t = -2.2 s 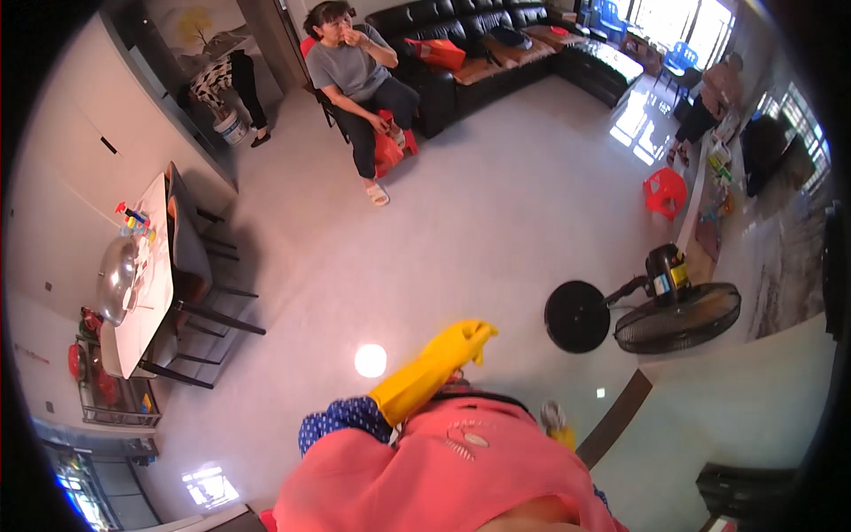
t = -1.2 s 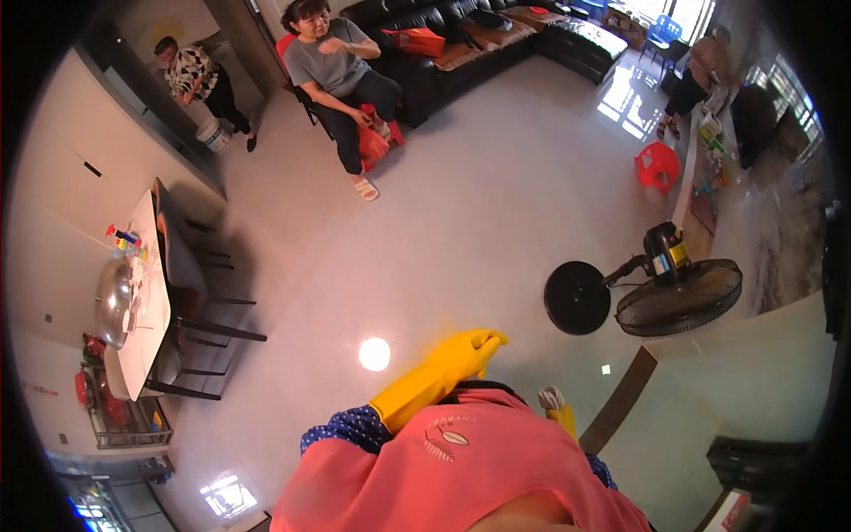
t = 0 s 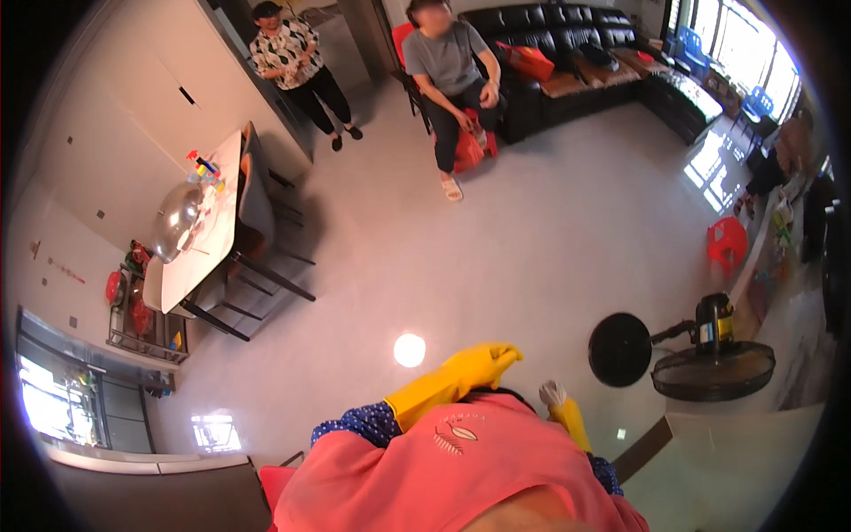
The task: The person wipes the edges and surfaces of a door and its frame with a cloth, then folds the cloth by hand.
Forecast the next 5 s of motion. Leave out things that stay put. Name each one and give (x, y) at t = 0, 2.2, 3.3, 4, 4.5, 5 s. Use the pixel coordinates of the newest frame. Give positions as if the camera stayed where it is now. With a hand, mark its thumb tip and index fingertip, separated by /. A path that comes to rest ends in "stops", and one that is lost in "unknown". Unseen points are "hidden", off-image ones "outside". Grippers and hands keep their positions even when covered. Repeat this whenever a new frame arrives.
white cleaning cloth: (552, 394) (549, 433) (574, 425) hidden hidden hidden
left hand: (514, 356)/(518, 360) (532, 363)/(534, 369) (614, 381)/(627, 381) unknown
right hand: (545, 408)/(545, 394) (535, 452)/(537, 452) (554, 429)/(561, 433) unknown

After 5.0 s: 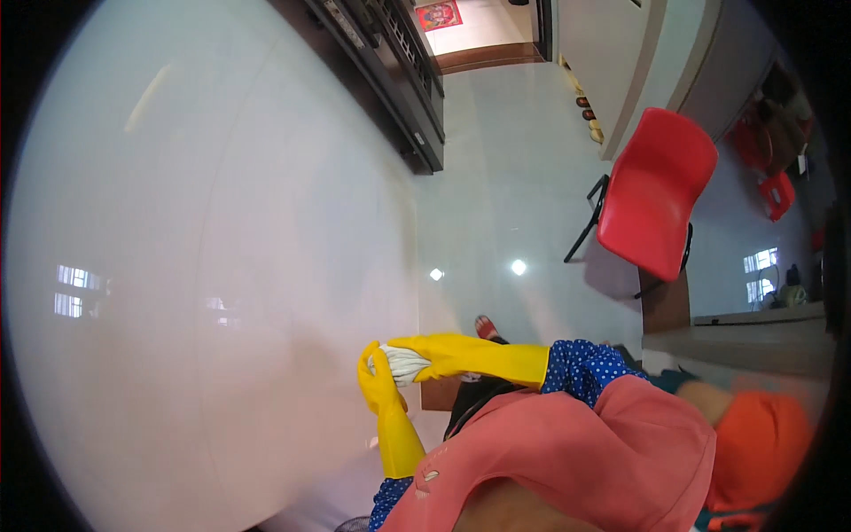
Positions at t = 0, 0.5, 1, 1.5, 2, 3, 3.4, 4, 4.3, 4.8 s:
white cleaning cloth: (403, 363) (376, 171) (388, 34) (406, 70) (403, 61) (387, 39) (422, 57) (510, 77) (515, 96) (518, 46)
left hand: (376, 351)/(375, 344) (357, 188)/(354, 182) (344, 163)/(343, 166) (354, 103)/(354, 107) (351, 84)/(351, 87) (383, 61)/(379, 67) (346, 53)/(341, 63) (298, 48)/(294, 52) (312, 57)/(304, 65) (408, 52)/(413, 60)
right hand: (418, 375)/(387, 344) (387, 180)/(388, 183) (390, 40)/(393, 24) (406, 63)/(400, 57) (407, 55)/(400, 54) (397, 45)/(390, 43) (426, 55)/(423, 58) (511, 74)/(514, 75) (509, 97)/(520, 97) (517, 48)/(524, 48)

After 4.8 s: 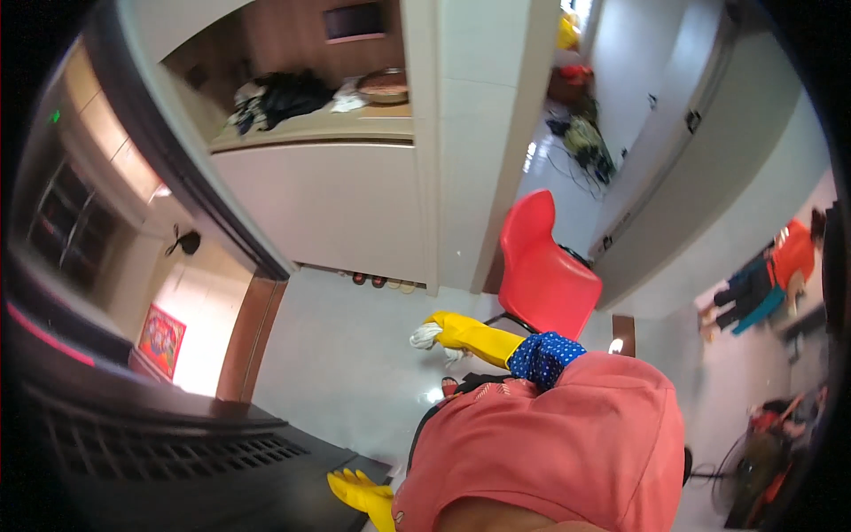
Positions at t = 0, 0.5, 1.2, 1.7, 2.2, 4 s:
white cleaning cloth: (427, 336) (517, 313) (529, 476) (585, 464) (561, 487) (545, 519)
left hand: (331, 480)/(331, 472) (399, 265)/(397, 267) (545, 285)/(540, 284) (625, 344)/(619, 337) (628, 361)/(621, 352) (653, 398)/(648, 392)
right hand: (437, 341)/(429, 330) (524, 332)/(526, 329) (524, 477)/(529, 477) (578, 465)/(578, 468) (563, 482)/(559, 486) (553, 513)/(544, 517)

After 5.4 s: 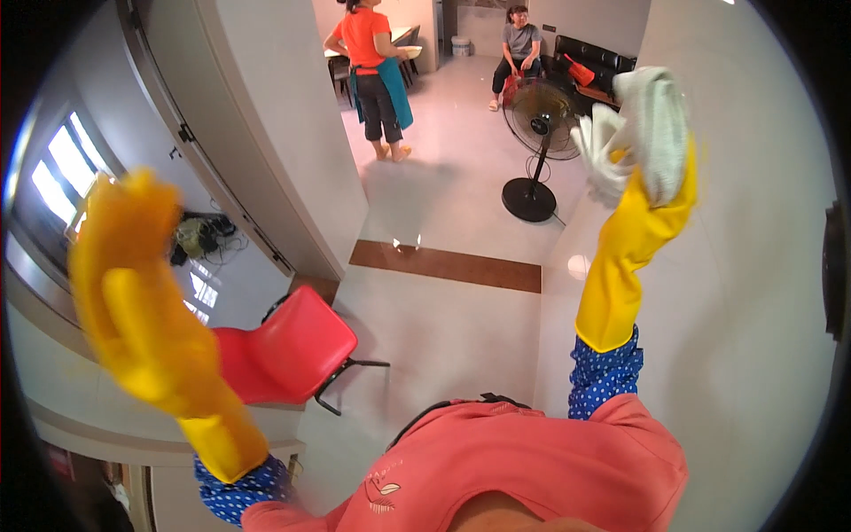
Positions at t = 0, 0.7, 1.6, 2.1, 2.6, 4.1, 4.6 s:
white cleaning cloth: (642, 126) (435, 283) (378, 205) (352, 179) (379, 145) (388, 175) (375, 180)
left hand: (132, 279)/(123, 200) (422, 292)/(447, 290) (376, 228)/(377, 221) (362, 175)/(373, 178) (372, 146)/(390, 147) (367, 163)/(379, 161) (356, 165)/(366, 165)
right hand: (636, 160)/(668, 135) (460, 296)/(445, 255) (385, 210)/(379, 197) (362, 197)/(358, 178) (389, 152)/(381, 141) (492, 243)/(496, 242) (497, 262)/(501, 262)

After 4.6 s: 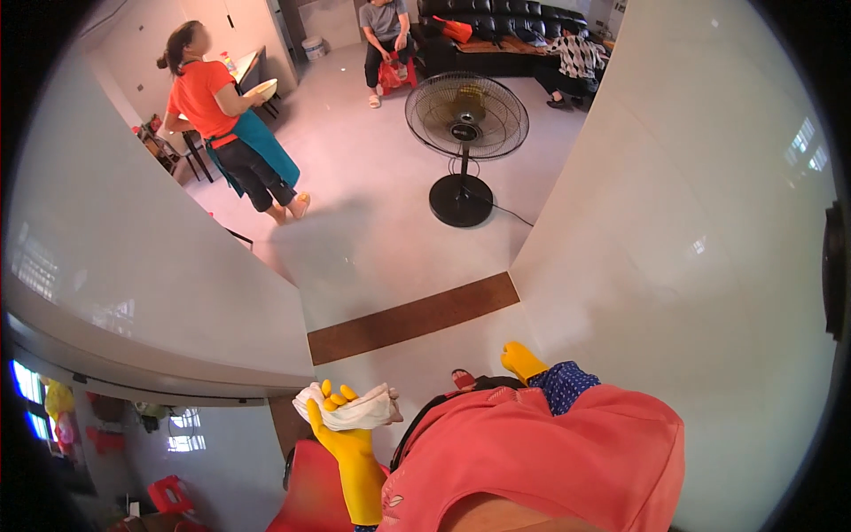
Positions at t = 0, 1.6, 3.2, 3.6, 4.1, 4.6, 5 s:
white cleaning cloth: (346, 410) (343, 417) (356, 299) (334, 340) (259, 351) (175, 351) (73, 400)
left hand: (307, 403)/(317, 389) (307, 405)/(313, 394) (385, 349)/(354, 288) (390, 356)/(350, 302) (354, 324)/(312, 290) (198, 335)/(164, 306) (100, 403)/(75, 361)
right hand: (501, 354)/(502, 347) (477, 332)/(477, 324) unknown

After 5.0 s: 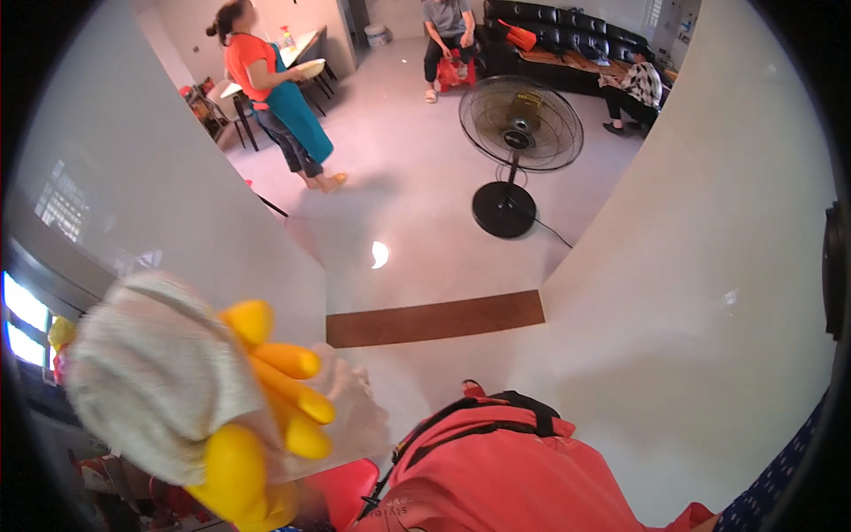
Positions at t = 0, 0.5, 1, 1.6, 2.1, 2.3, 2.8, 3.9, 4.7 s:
white cleaning cloth: (179, 379) (233, 431) (194, 449) (460, 339) (459, 306) (423, 298) (325, 383) (343, 339) (267, 275)
left hand: (258, 389)/(190, 309) (231, 436)/(200, 359) (179, 444)/(169, 366) (439, 304)/(445, 291) (438, 275)/(442, 265) (401, 271)/(414, 263) (296, 358)/(319, 341) (348, 333)/(348, 318) (285, 280)/(285, 275)

